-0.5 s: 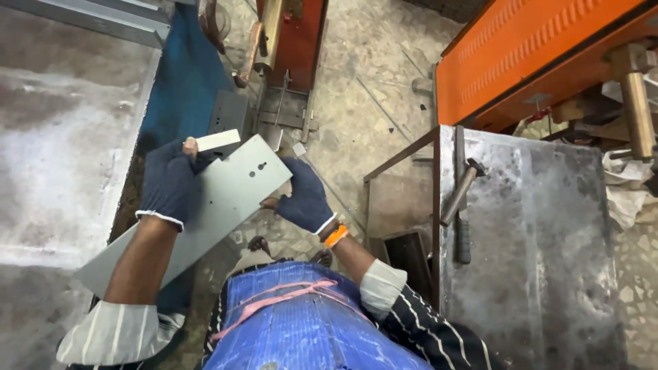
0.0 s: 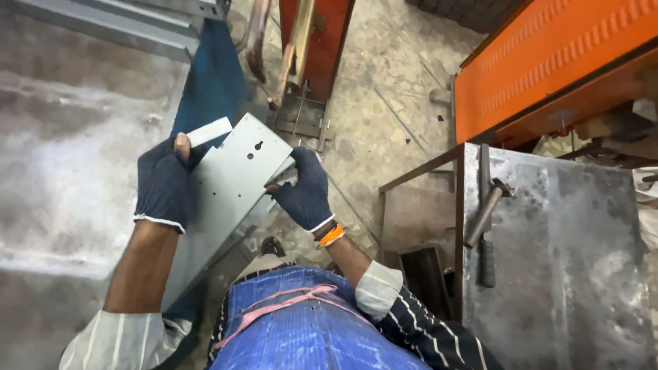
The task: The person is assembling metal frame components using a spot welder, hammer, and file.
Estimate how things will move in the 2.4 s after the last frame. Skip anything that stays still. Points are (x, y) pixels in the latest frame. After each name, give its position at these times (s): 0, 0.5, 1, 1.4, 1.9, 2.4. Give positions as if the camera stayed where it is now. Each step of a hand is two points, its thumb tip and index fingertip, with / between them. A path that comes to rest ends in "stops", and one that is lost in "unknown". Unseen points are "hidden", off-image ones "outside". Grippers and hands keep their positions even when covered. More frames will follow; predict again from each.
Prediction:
large gray sheet metal panel with holes: (218, 203) (222, 185) (236, 146) (236, 144) (230, 157) (232, 155)
small rectangular metal strip: (208, 133) (222, 120) (247, 76) (241, 76) (232, 97) (250, 145)
left hand: (184, 133)/(200, 142) (199, 120)/(216, 134) (220, 69)/(235, 81) (216, 71)/(227, 85) (213, 95)/(221, 120) (239, 142)/(244, 116)
right hand: (268, 186)/(284, 154) (270, 166)/(290, 125) (296, 131)/(316, 95) (292, 126)/(311, 94) (302, 134)/(332, 92) (270, 162)/(265, 142)

